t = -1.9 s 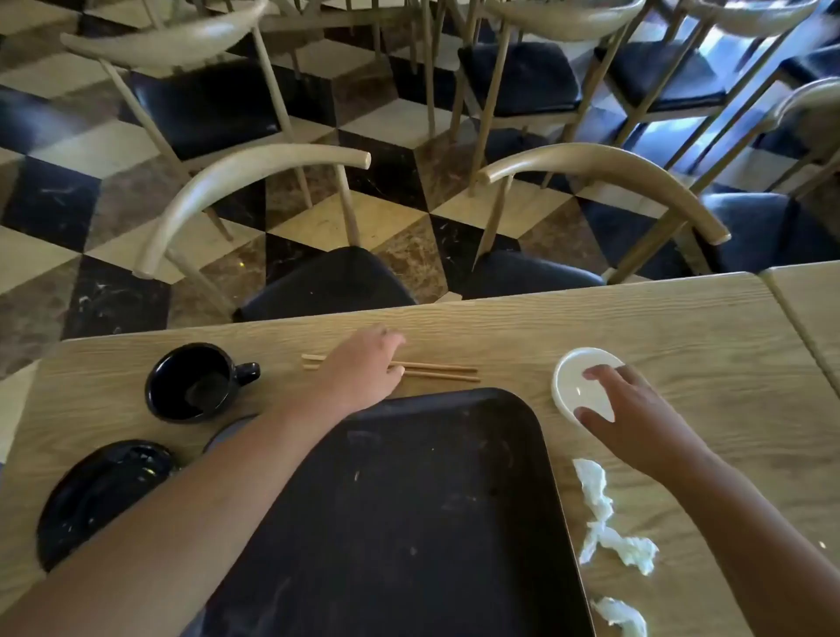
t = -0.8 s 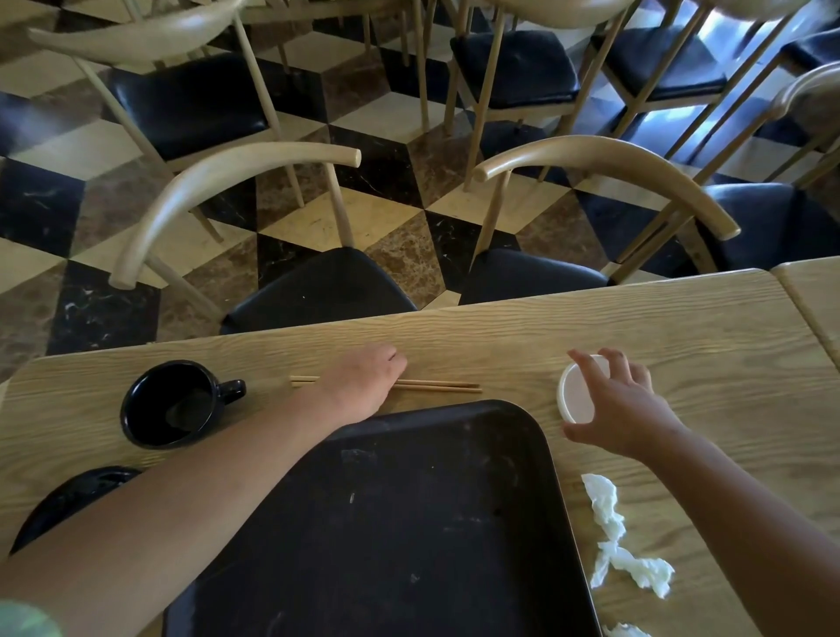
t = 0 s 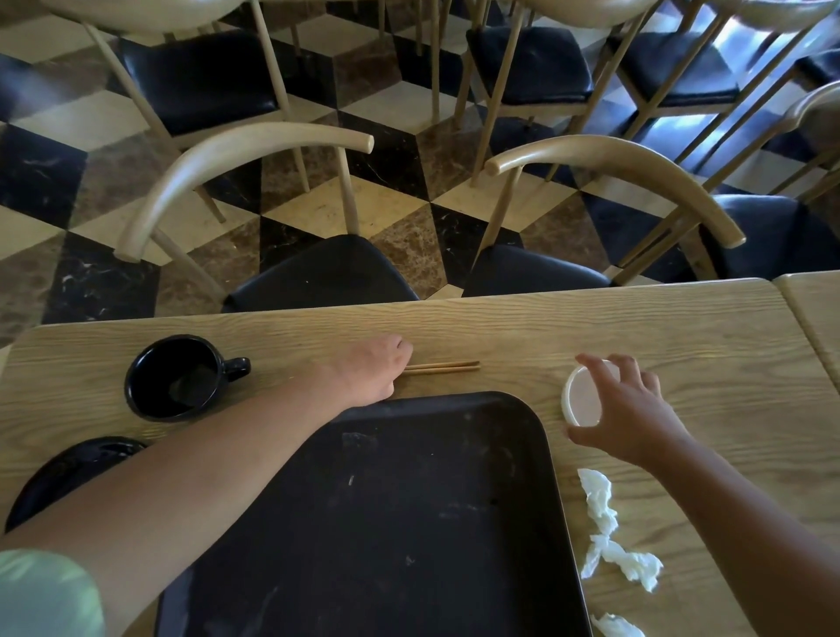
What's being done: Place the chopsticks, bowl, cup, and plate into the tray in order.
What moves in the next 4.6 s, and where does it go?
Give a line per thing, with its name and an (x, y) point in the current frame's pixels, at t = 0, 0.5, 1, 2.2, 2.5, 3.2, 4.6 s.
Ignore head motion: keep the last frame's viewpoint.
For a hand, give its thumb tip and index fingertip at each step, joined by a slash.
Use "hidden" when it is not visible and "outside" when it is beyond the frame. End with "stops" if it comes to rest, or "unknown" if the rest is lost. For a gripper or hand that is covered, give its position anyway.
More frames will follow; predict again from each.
pair of wooden chopsticks: (388, 372) (371, 380) (352, 390) (358, 366) (339, 405) (349, 442) (336, 427)
small white bowl: (598, 397) (577, 411) (544, 420) (529, 437) (524, 450) (505, 469) (507, 458)
left hand: (394, 368)/(405, 358) (373, 376)/(379, 373) (343, 387)/(357, 385) (365, 373)/(388, 349) (385, 397)/(362, 399) (334, 466)/(363, 430) (325, 449)/(350, 424)
right hand: (561, 437)/(579, 351) (534, 456)/(555, 360) (500, 465)/(520, 366) (486, 482)/(505, 382) (481, 498)/(501, 394) (464, 517)/(480, 414) (468, 509)/(475, 408)

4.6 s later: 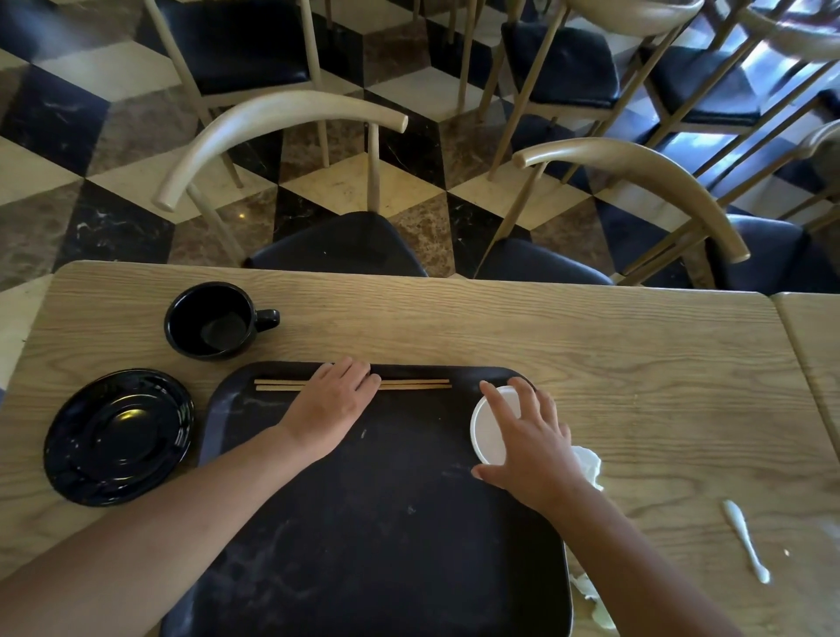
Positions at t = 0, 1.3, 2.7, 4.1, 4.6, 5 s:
black cup with handle: (211, 320) (211, 320) (211, 320) (242, 339) (354, 362) (401, 396)
black plate: (119, 436) (119, 436) (119, 436) (116, 439) (186, 460) (284, 468)
left hand: (341, 404)/(367, 383) (283, 602)/(282, 569) (36, 516)/(47, 508) (71, 493)/(73, 474) (142, 527)/(145, 505) (246, 523)/(247, 501)
right hand: (471, 468)/(486, 378) (504, 584)/(508, 547) (298, 382)/(301, 390) (277, 342)/(264, 367) (400, 381)/(380, 416) (449, 421)/(436, 461)

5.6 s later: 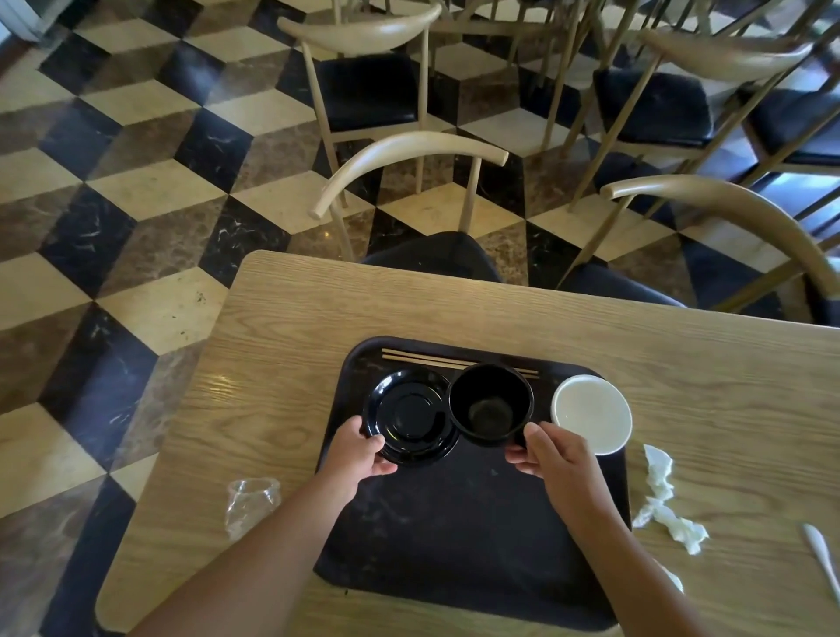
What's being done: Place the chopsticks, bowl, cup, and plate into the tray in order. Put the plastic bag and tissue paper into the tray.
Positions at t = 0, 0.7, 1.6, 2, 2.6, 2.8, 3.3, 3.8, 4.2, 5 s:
black cup with handle: (491, 405) (426, 409) (419, 405) (411, 401) (401, 399) stops
left hand: (381, 439)/(384, 426) (373, 427)/(357, 412) (369, 441)/(375, 432) (366, 433)/(362, 415) (358, 426)/(359, 409) (356, 424)/(357, 408) (354, 424)/(357, 406) (331, 443)/(342, 436) (319, 559)/(332, 549) (268, 550)/(227, 511)
right hand: (529, 427)/(509, 444) (464, 422)/(459, 452) (460, 413)/(462, 434) (451, 407)/(451, 427) (442, 403)/(441, 426) (441, 404)/(441, 428) (442, 407)/(438, 426) (504, 458)/(492, 459) (587, 578)/(577, 579) (668, 633)/(691, 601)

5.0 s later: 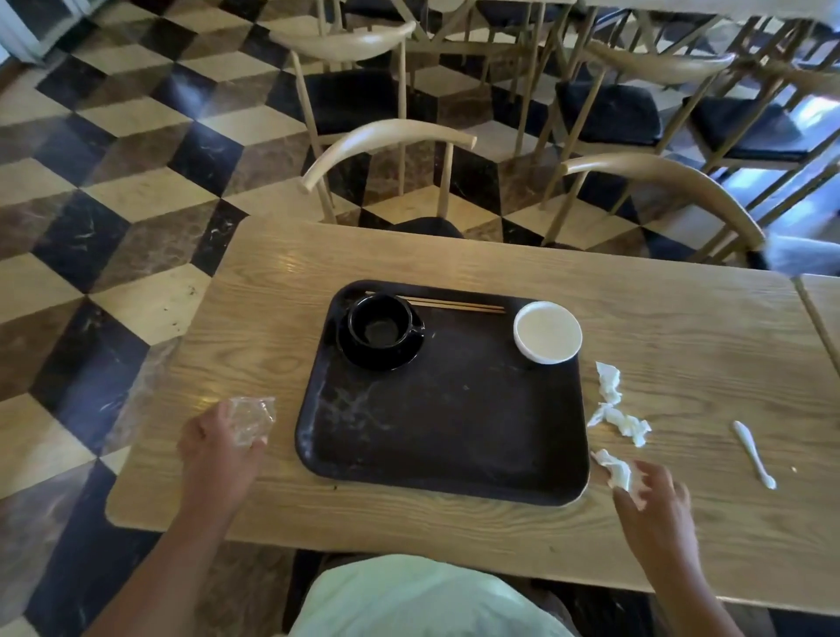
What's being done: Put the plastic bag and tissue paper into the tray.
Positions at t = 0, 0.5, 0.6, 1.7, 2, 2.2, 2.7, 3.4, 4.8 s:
clear plastic bag: (249, 420) (263, 414) (269, 415) (281, 406) (294, 408) (305, 406) (325, 407) (338, 414) (342, 411)
crumpled white tissue: (609, 382) (609, 382) (609, 382) (609, 382) (609, 382) (609, 382) (601, 374) (577, 379) (539, 394)
twisted white tissue: (622, 422) (622, 422) (622, 422) (618, 418) (607, 414) (608, 411) (594, 383) (579, 389) (542, 419)
small curled white tissue: (614, 469) (603, 466) (603, 467) hidden hidden hidden hidden hidden (542, 467)
left hand: (264, 445)/(228, 412) (285, 442)/(247, 388) (289, 438)/(252, 382) (303, 408)/(264, 375) (316, 408)/(284, 374) (327, 408)/(298, 374) (342, 417)/(320, 374) (356, 421)/(333, 378) (363, 430)/(328, 382)
right hand: (614, 498)/(633, 471) (586, 470)/(596, 439) (586, 471)/(593, 445) (626, 429)/(640, 429) (602, 415)/(614, 426) (612, 413)/(616, 423) (599, 382)/(611, 379) (576, 393)/(584, 387) (543, 471)/(563, 435)

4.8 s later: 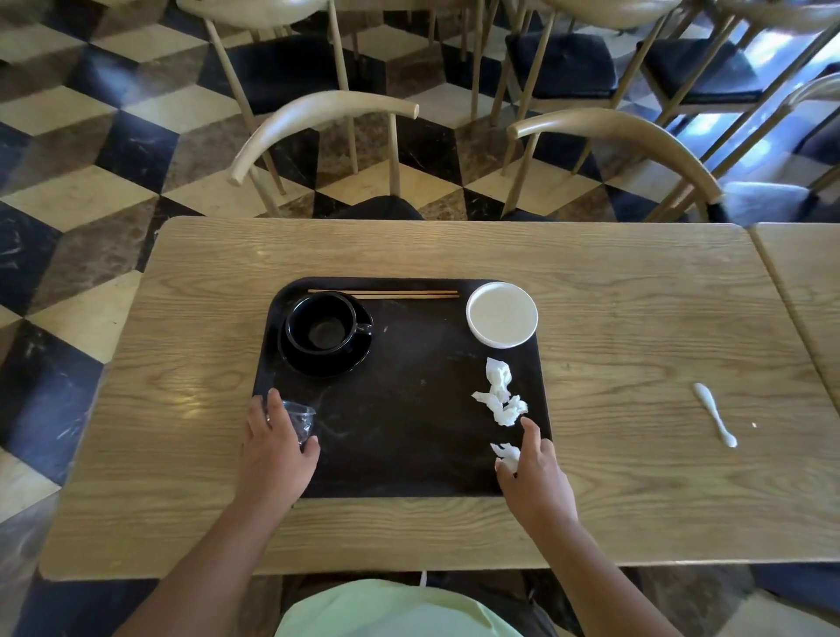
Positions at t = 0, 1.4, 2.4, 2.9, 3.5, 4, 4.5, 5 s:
twisted white tissue: (503, 407) (565, 419) (694, 372) (722, 573) (707, 378) (725, 573) (730, 384) (719, 538)
left hand: (315, 443)/(271, 397) (506, 412)/(465, 365) (503, 403)/(464, 362) stops
right hand: (507, 461)/(524, 421) (575, 424)/(575, 417) (708, 379)/(694, 369) (732, 570)/(719, 564) (723, 376)/(702, 372) (728, 563)/(718, 571) (746, 384)/(723, 378) (729, 533)/(715, 538)

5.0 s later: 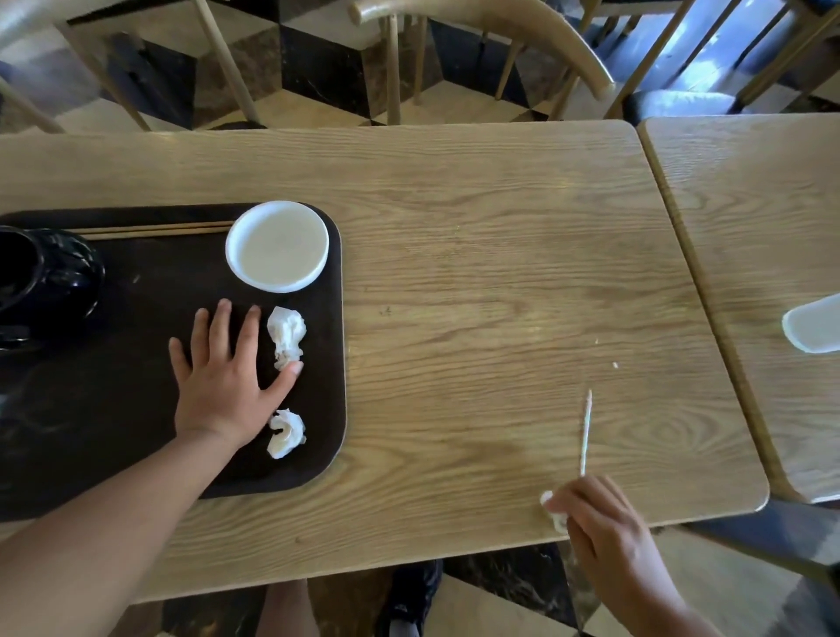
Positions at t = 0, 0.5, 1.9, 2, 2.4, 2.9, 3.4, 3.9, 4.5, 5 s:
twisted white tissue: (555, 511) (611, 345) (618, 316) (609, 342) (559, 590) (464, 471) (322, 400) (292, 385) (283, 381) (282, 386)
left hand: (295, 363)/(253, 316) (295, 362)/(251, 316) (294, 364)/(251, 317) (294, 365)/(251, 317) (296, 365)/(251, 318) (294, 361)/(254, 313) (233, 411)/(227, 338) (184, 436)/(179, 344) (176, 434)/(173, 351) outside
right hand: (568, 504)/(552, 511) (624, 341)/(603, 337) (632, 317)/(609, 310) (624, 342)/(602, 334) (567, 550)/(562, 582) (483, 472)/(456, 468) (347, 400)/(316, 389) (310, 395)/(295, 383) (299, 394)/(287, 376) (331, 377)/(334, 369)

